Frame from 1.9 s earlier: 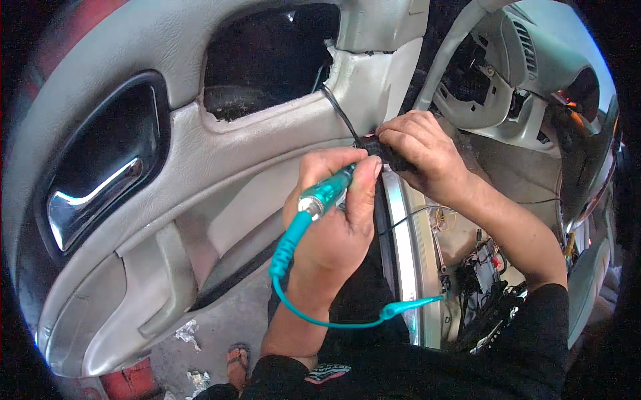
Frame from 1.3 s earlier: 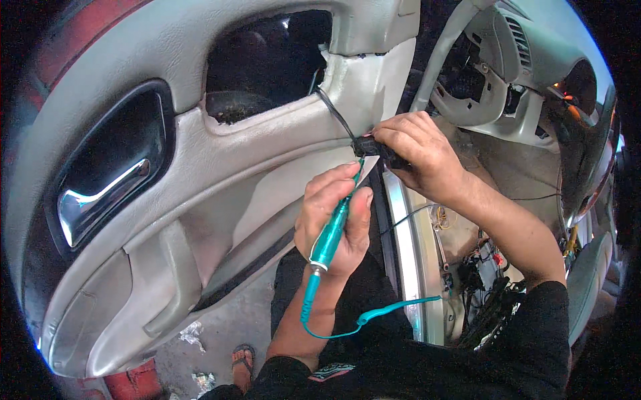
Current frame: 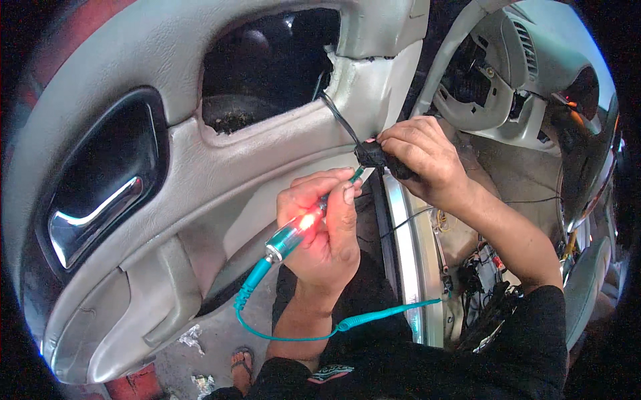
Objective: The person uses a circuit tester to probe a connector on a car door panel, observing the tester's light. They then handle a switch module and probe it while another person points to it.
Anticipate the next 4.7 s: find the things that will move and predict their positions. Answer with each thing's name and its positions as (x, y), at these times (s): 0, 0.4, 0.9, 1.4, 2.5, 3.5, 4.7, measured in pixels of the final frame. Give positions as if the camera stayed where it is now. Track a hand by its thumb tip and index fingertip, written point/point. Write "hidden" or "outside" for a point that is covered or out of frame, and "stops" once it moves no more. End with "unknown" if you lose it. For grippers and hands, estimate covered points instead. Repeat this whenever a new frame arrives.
teal circuit tester with coiled lead: (301, 226) (303, 226) (306, 221) (305, 216) (310, 219) (322, 208) (308, 206)
left hand: (338, 185)/(331, 177) (341, 188)/(334, 179) (344, 183)/(335, 175) (343, 180)/(335, 173) (353, 187)/(341, 175) (357, 178)/(351, 171) (352, 177)/(343, 168)

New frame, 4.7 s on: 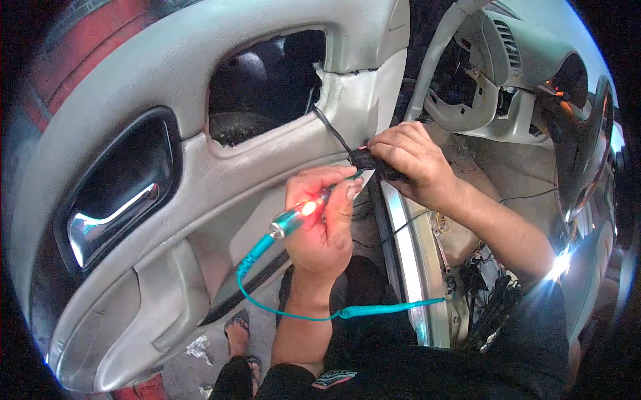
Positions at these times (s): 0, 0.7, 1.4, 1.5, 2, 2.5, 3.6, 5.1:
teal circuit tester with coiled lead: (304, 211) (304, 221) (307, 216) (307, 217) (309, 232) (303, 216) (280, 218) (316, 216)
black seat switch module with yellow sticker: (378, 163) (374, 163) (375, 163) (376, 162) (376, 163) (376, 163) (380, 167) (367, 196)
left hand: (344, 182)/(335, 174) (338, 190)/(336, 178) (348, 184)/(343, 176) (349, 187)/(345, 176) (345, 201)/(343, 185) (339, 187)/(342, 177) (308, 200)/(322, 194) (327, 191)/(332, 200)
right hand: (393, 174)/(376, 149) (386, 173)/(372, 149) (385, 172)/(374, 151) (386, 171)/(375, 149) (387, 172)/(373, 151) (387, 172)/(372, 151) (374, 193)/(375, 151) (392, 174)/(368, 181)

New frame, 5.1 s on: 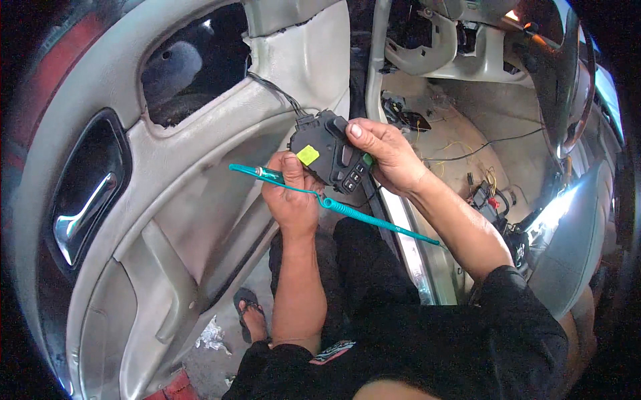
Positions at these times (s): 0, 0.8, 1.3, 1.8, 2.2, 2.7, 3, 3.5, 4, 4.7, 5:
teal circuit tester with coiled lead: (278, 178) (285, 177) (318, 201) (419, 227) (444, 223) (441, 203) (438, 191) stops
black seat switch module with yellow sticker: (332, 151) (337, 149) (340, 115) (327, 162) (325, 165) (311, 151) (282, 179) (249, 171) (268, 181) (283, 189) (295, 184)
left hand: (287, 153)/(297, 161) (291, 152)/(308, 167) (315, 187)/(339, 188) (417, 238)/(417, 226) (439, 222)/(441, 205) (351, 206)/(339, 199) (295, 176)/(230, 150) (245, 171)/(216, 151) (285, 169)/(235, 150) (289, 182)/(242, 148) (314, 182)/(246, 144)
right hand: (352, 124)/(332, 137) (359, 122)/(340, 136) (354, 57)/(324, 88) (320, 108)/(307, 141) (321, 116)/(302, 145) (315, 99)/(295, 127) (281, 162)/(283, 169) (262, 149)/(257, 167) (291, 149)/(263, 173) (315, 230)/(314, 229) (327, 225)/(330, 219)

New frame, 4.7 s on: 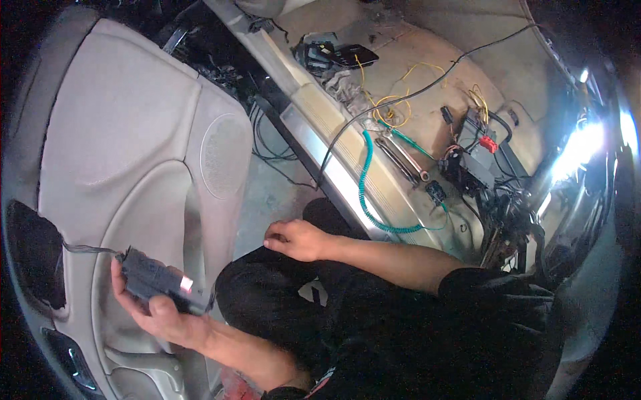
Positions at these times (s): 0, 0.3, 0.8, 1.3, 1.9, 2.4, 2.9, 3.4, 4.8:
black seat switch module with yellow sticker: (162, 283) (165, 279) (164, 274) (162, 273) (164, 270) (175, 262) (176, 261) (181, 263) (170, 268)
left hand: (150, 292)/(117, 260) (162, 290)/(117, 255) (157, 282)/(121, 256) (151, 270)/(124, 250) (164, 272)/(122, 265) (231, 259)/(112, 268) (232, 260)/(127, 262) (232, 260)/(138, 266) (214, 263)/(125, 275)
right hand: (268, 245)/(271, 238) (277, 235)/(282, 223) (288, 237)/(294, 225) (289, 236)/(294, 228) (276, 244)/(275, 229) (186, 235)/(173, 263) (193, 235)/(171, 268) (199, 236)/(175, 264) (206, 248)/(186, 271)

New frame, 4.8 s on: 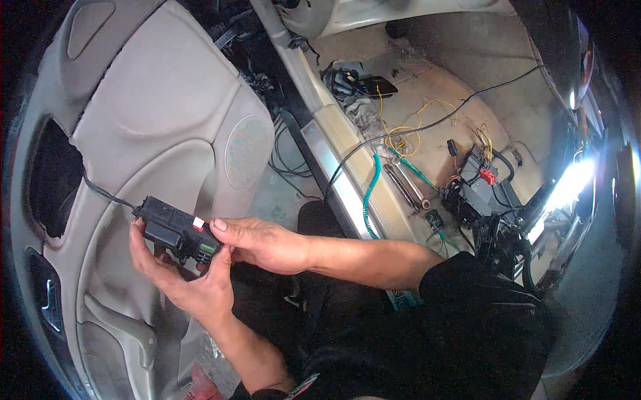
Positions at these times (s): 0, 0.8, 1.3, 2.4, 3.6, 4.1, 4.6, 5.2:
black seat switch module with yellow sticker: (178, 231) (187, 225) (187, 223) (188, 218) (188, 216) (187, 219) (184, 232) (172, 242)
left hand: (220, 236)/(135, 222) (231, 233)/(150, 219) (237, 237)/(148, 215) (200, 238)/(143, 215) (214, 248)/(133, 230) (205, 253)/(143, 221) (172, 254)/(186, 217) (160, 257)/(154, 219)
right hand: (217, 219)/(190, 241) (228, 211)/(198, 235) (227, 206)/(194, 226) (227, 192)/(193, 217) (233, 182)/(201, 212) (226, 207)/(200, 213) (219, 255)/(199, 216) (223, 264)/(202, 242)

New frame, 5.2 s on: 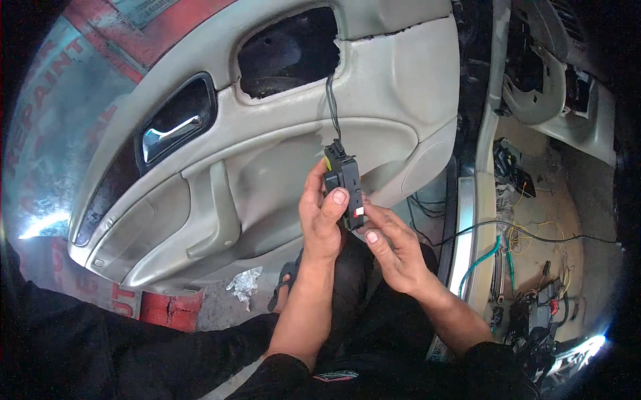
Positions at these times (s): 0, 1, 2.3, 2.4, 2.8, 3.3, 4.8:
black seat switch module with yellow sticker: (344, 187) (338, 169) (346, 166) (345, 167) (346, 162) (336, 175) (342, 162)
left hand: (339, 190)/(333, 158) (370, 183)/(306, 156) (362, 169)/(329, 156) (361, 170)/(325, 155) (366, 167)/(324, 148) (334, 168)/(319, 160) (353, 163)/(326, 150)
right hand: (370, 234)/(364, 205) (389, 214)/(384, 213) (390, 213)/(385, 215) (389, 214)/(384, 216) (391, 211)/(386, 213) (508, 165)/(504, 165) (526, 175)/(514, 175)

